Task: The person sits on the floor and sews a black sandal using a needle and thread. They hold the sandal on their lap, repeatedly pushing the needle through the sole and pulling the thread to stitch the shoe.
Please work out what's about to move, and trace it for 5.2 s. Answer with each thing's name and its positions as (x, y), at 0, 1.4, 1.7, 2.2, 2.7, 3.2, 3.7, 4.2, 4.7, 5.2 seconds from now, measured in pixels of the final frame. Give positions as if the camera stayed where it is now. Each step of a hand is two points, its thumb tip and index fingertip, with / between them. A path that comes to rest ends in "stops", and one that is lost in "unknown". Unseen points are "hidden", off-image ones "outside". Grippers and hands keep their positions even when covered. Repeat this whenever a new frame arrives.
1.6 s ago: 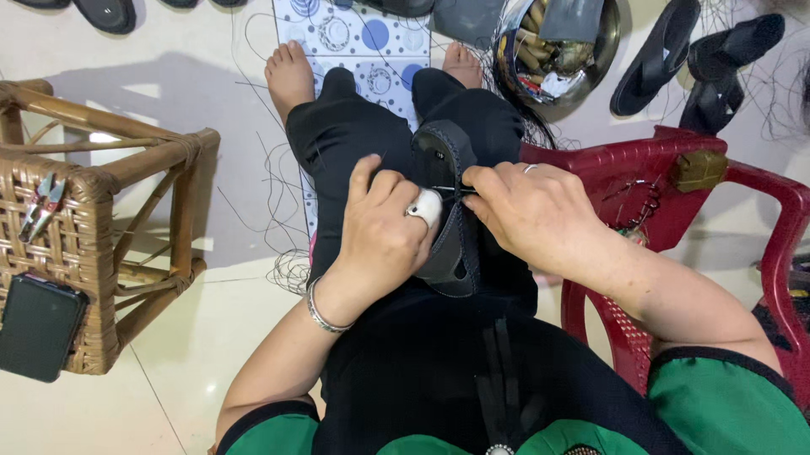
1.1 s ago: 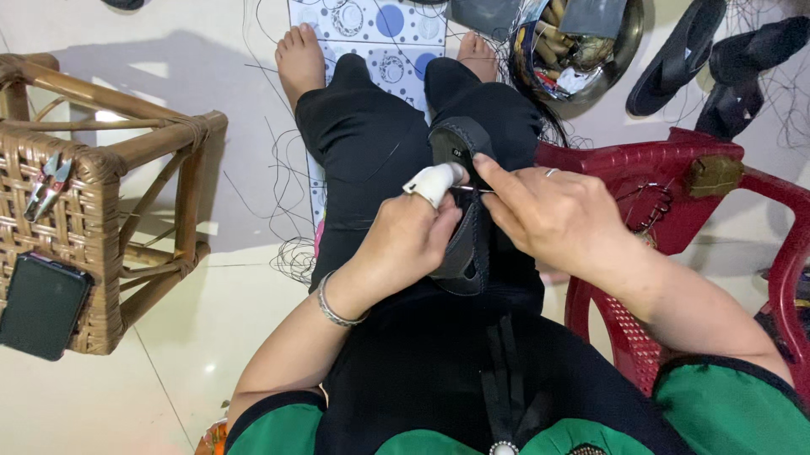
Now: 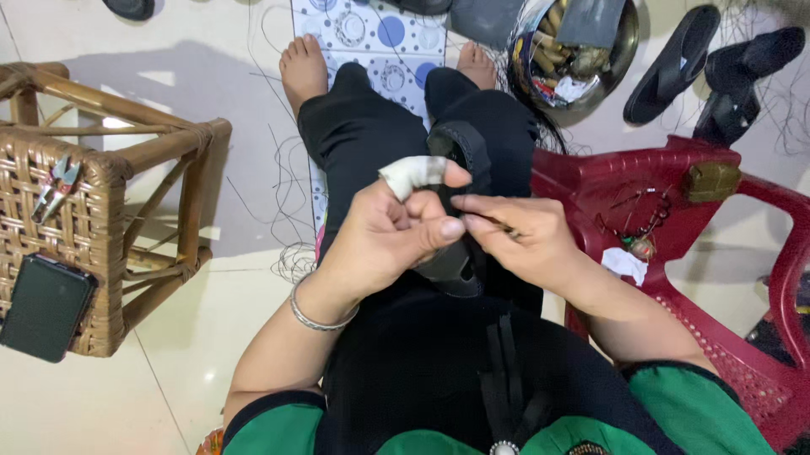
sewing awl with wooden handle: (504, 227) (561, 230) (542, 189) (565, 170) (531, 188) (502, 187) (480, 187) (510, 189) (550, 223) (531, 228)
black sewing thread: (461, 215) (500, 214) (429, 176) (383, 196) (446, 191) (446, 191) (452, 189) (462, 188) (500, 208) (476, 203)
left hand: (458, 227)/(453, 173) (431, 199)/(395, 124) (384, 158)/(321, 180) (273, 173)/(285, 163) (439, 199)/(401, 122) (476, 219)/(447, 124) (465, 246)/(455, 239) (447, 192)/(455, 176) (452, 184)/(430, 199) (441, 168)/(413, 190)
right hand: (468, 220)/(460, 203) (521, 227)/(507, 225) (548, 140)/(545, 184) (530, 206)/(522, 120) (528, 207)/(492, 181) (497, 197)/(490, 172) (481, 195)/(491, 183) (525, 197)/(489, 161) (542, 188)/(540, 230) (520, 194)/(517, 222)

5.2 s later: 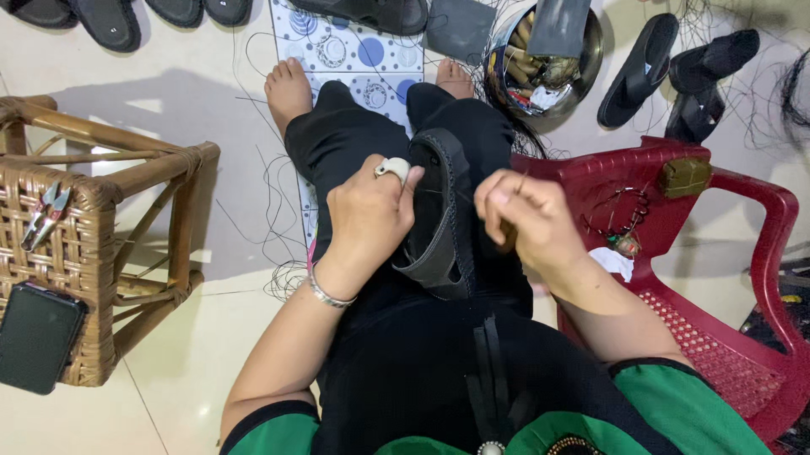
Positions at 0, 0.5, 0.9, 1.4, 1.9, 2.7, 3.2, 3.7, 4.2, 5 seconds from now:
sewing awl with wooden handle: (509, 225) (475, 220) (738, 146) (546, 210) (577, 184) (515, 179) (479, 180) (472, 183) (524, 203) (758, 78)
black sewing thread: (456, 205) (443, 203) (477, 210) (354, 161) (495, 206) (440, 192) (438, 184) (444, 185) (477, 194) (490, 172)
left hand: (420, 173)/(395, 197) (424, 198)/(437, 178) (371, 239)/(378, 248) (167, 77)/(220, 68) (469, 219)/(453, 178) (460, 212)/(434, 126) (441, 199)/(427, 190) (439, 195)/(428, 206) (452, 184)/(433, 191) (389, 221)/(364, 241)
right hand: (495, 193)/(495, 220) (465, 192)/(460, 189) (750, 97)/(745, 82) (516, 202)/(492, 218) (530, 173)/(516, 163) (506, 196)/(471, 175) (470, 189)/(467, 168) (483, 188)/(466, 166) (508, 169)/(497, 185) (745, 44)/(727, 51)

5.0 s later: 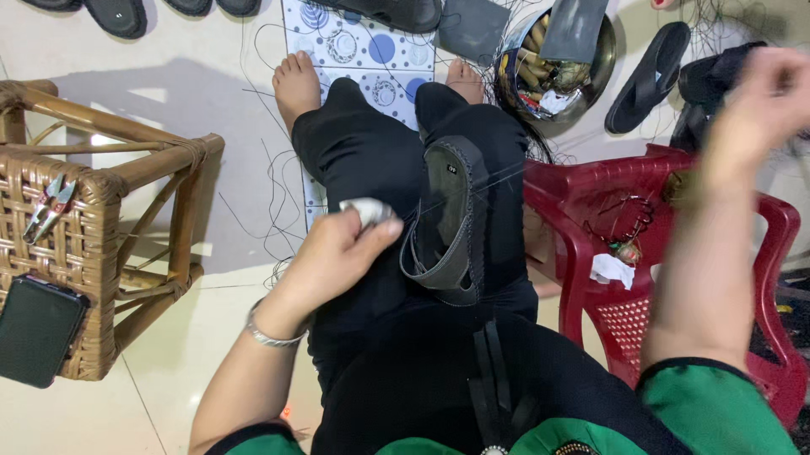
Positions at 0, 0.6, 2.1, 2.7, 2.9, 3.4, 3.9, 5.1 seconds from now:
black sandal: (451, 221) (451, 221) (453, 221) (459, 202) (449, 222) stops
sewing awl with wooden handle: (772, 95) (542, 215) (525, 177) (479, 179) (484, 178) (587, 167) (530, 200) (537, 187)
black sewing thread: (500, 179) (314, 135) (451, 193) (454, 186) (446, 184) (502, 175) (462, 202) (374, 150)
left hand: (398, 227)/(372, 246) (206, 70)/(254, 41) (475, 214)/(450, 132) (471, 234)/(454, 237) (449, 187)/(445, 187) (441, 168)/(443, 152) (439, 178)/(431, 153) (243, 52)/(294, 74)
right hand: (761, 60)/(742, 66) (512, 212)/(498, 216) (525, 190)/(487, 170) (487, 185)/(486, 161) (484, 185)/(479, 163) (568, 174)/(534, 144) (496, 210)/(480, 210) (545, 142)/(544, 182)

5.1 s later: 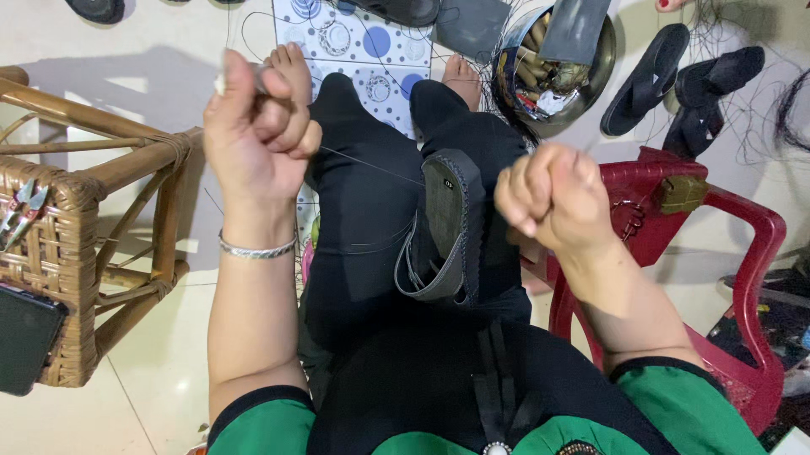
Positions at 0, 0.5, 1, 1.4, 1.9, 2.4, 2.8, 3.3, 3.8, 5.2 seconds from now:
black sandal: (445, 230) (445, 230) (445, 230) (453, 232) (466, 236) (455, 237) (452, 232) stops
sewing awl with wooden handle: (538, 209) (591, 170) (530, 188) (504, 186) (502, 188) (500, 190) (502, 186) (611, 174) (542, 235) (560, 186)
black sewing thread: (370, 166) (408, 214) (411, 212) (411, 212) (453, 195) (461, 197) (440, 191) (511, 182) (492, 220) (319, 144)
left hand: (228, 60)/(284, 85) (360, 204)/(355, 185) (388, 164)/(351, 120) (479, 228)/(452, 141) (461, 235)/(448, 233) (451, 212)/(454, 203) (438, 190)/(434, 189) (428, 189)/(435, 174) (434, 167)/(410, 194) (165, 71)/(141, 35)
right hand: (548, 164)/(544, 202) (553, 197)/(546, 111) (520, 203)/(480, 179) (499, 199)/(490, 170) (486, 199)/(468, 159) (486, 201)/(475, 166) (487, 201)/(479, 167) (585, 188)/(545, 157) (519, 226)/(515, 254) (523, 176)/(501, 196)

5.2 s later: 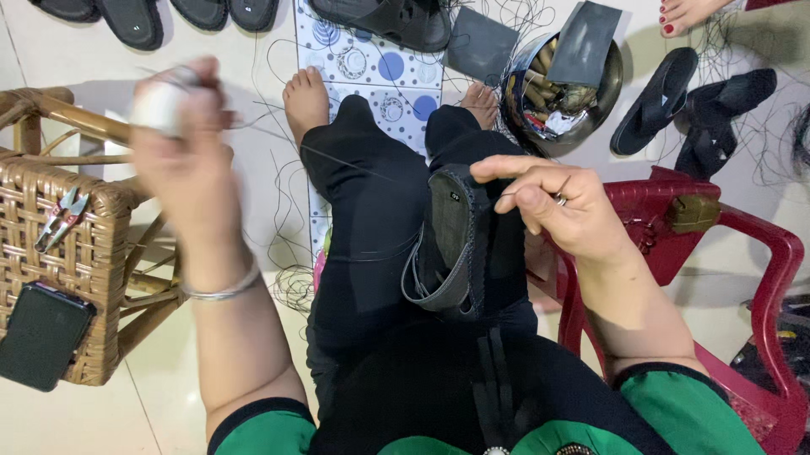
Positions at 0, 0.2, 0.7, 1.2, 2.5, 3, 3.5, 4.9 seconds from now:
black sandal: (453, 243) (453, 243) (453, 243) (453, 243) (443, 265) (450, 245) (457, 237) (458, 242)
sewing awl with wooden handle: (557, 201) (545, 202) (531, 210) (528, 173) (481, 265) (538, 270) (525, 251) (594, 266)
black sewing thread: (329, 157) (483, 201) (487, 202) (458, 196) (338, 319) (451, 330) (451, 330) (517, 303)
left hand: (200, 94)/(182, 63) (411, 197)/(413, 183) (445, 239)/(438, 170) (426, 180)/(384, 185) (236, 280)/(228, 297) (439, 278)/(411, 201) (470, 265)/(459, 180) (442, 235)/(445, 224)
right hand: (521, 192)/(501, 211) (534, 177)/(516, 204) (543, 161)/(528, 196) (526, 122)/(515, 156) (452, 253)/(474, 214) (523, 271)/(509, 249) (514, 267)/(493, 236) (577, 275)/(555, 225)

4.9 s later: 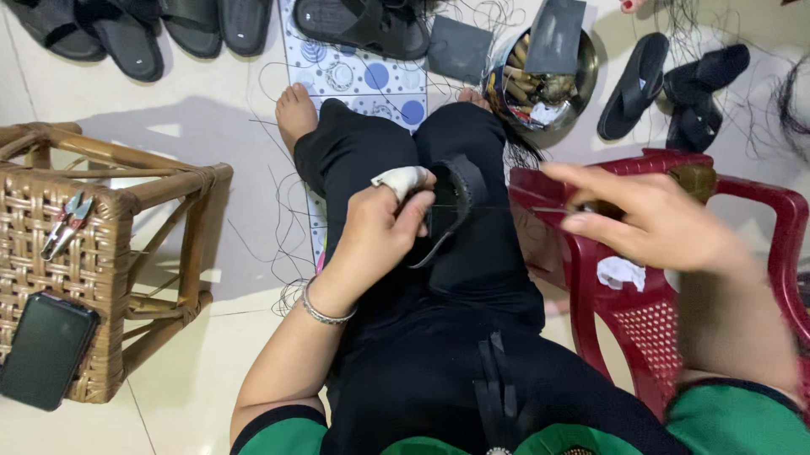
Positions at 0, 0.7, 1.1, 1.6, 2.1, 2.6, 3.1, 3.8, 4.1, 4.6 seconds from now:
sewing awl with wooden handle: (585, 210) (571, 239) (552, 245) (527, 226) (522, 245) (574, 192) (534, 208) (546, 201) (568, 144) (637, 206)
black sewing thread: (496, 207) (507, 243) (503, 243) (486, 221) (474, 215) (552, 219) (503, 214) (501, 190) (515, 203) (379, 207)
left hand: (432, 199)/(434, 190) (419, 186)/(411, 188) (416, 186)/(405, 185) (404, 191)/(392, 189) (373, 170)/(359, 190) (401, 231)/(404, 198) (342, 223)/(379, 212) (367, 170)/(381, 151) (392, 214)/(397, 202) (192, 186)/(208, 200)
right hand: (569, 222)/(541, 178) (573, 204)/(564, 237) (526, 222)/(521, 235) (493, 220)/(488, 225) (495, 225)/(490, 237) (572, 156)/(578, 161) (500, 204)/(508, 157) (537, 151)/(520, 184) (542, 122)/(530, 108) (659, 174)/(661, 178)

